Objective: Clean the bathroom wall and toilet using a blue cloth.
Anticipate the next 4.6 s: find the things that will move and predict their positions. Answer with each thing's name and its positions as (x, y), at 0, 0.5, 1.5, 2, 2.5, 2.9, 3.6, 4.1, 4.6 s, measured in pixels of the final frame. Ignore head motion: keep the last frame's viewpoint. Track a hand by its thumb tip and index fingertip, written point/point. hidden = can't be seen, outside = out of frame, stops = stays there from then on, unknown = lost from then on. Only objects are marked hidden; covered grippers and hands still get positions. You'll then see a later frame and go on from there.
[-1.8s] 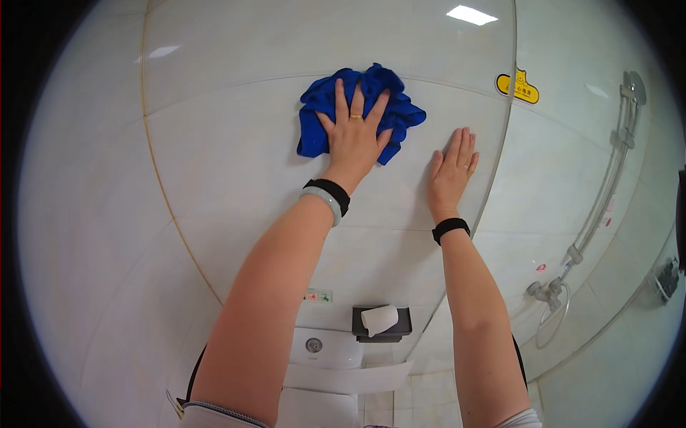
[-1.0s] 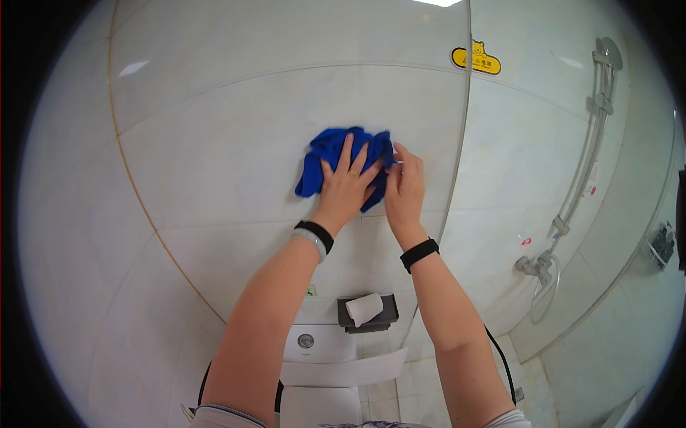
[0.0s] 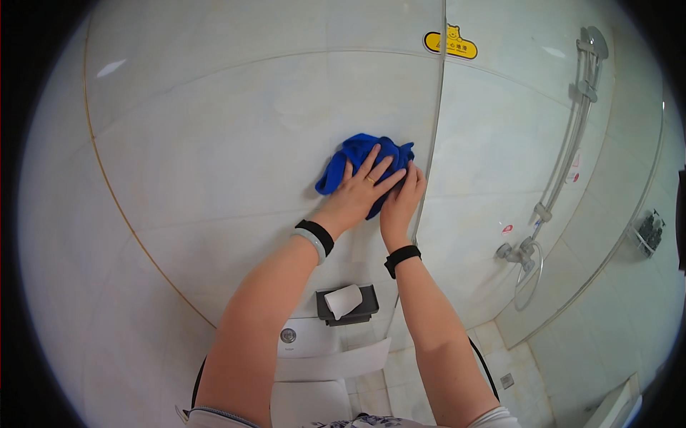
blue cloth: (366, 171) (386, 97) (375, 237) (355, 170) (342, 208) (321, 230) (318, 220) (290, 188) (284, 228)
left hand: (378, 190)/(400, 172) (394, 119)/(404, 95) (370, 254)/(383, 238) (371, 188)/(383, 167) (357, 225)/(363, 203) (344, 251)/(340, 223) (340, 230)/(337, 210) (321, 193)/(297, 169) (312, 236)/(295, 217)
right hand: (399, 185)/(411, 161) (402, 115)/(416, 90) (383, 250)/(397, 232) (385, 182)/(388, 163) (366, 216)/(369, 201) (350, 238)/(347, 223) (367, 156)/(369, 140) (348, 151)/(366, 121) (348, 150)/(366, 120)

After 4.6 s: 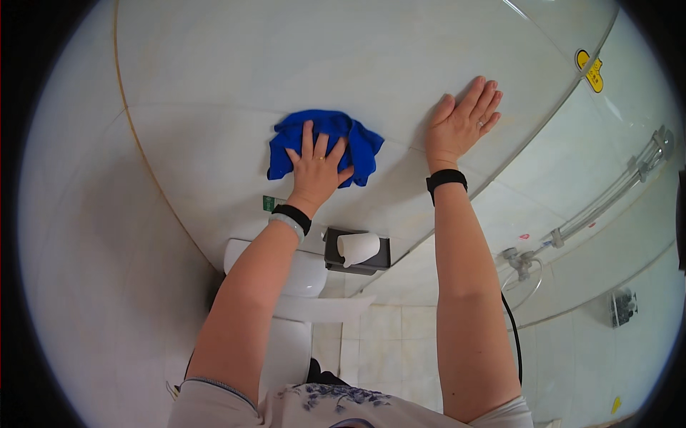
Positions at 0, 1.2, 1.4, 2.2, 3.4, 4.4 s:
blue cloth: (324, 147) (279, 150) (256, 101) (255, 181) (343, 169) (382, 211)
left hand: (352, 166)/(343, 138) (309, 161)/(283, 132) (290, 101)/(254, 77) (269, 169)/(241, 172) (363, 193)/(361, 166) (379, 222)/(399, 214)

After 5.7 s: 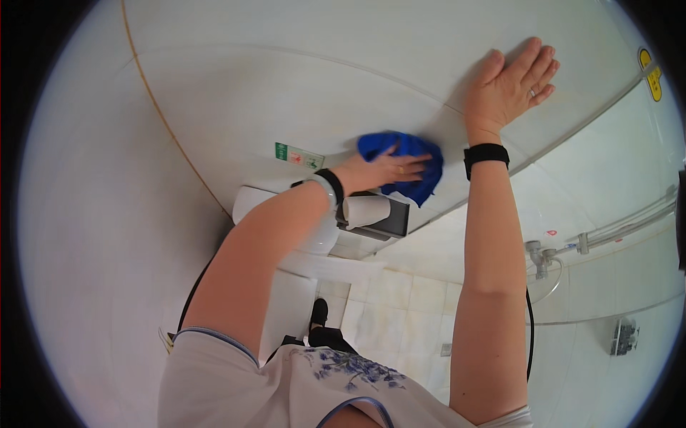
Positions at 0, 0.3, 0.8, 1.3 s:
blue cloth: (402, 166) (286, 112) (262, 93) (232, 66)
left hand: (392, 176)/(415, 174) (296, 137)/(305, 111) (289, 85)/(260, 89) (260, 60)/(231, 57)

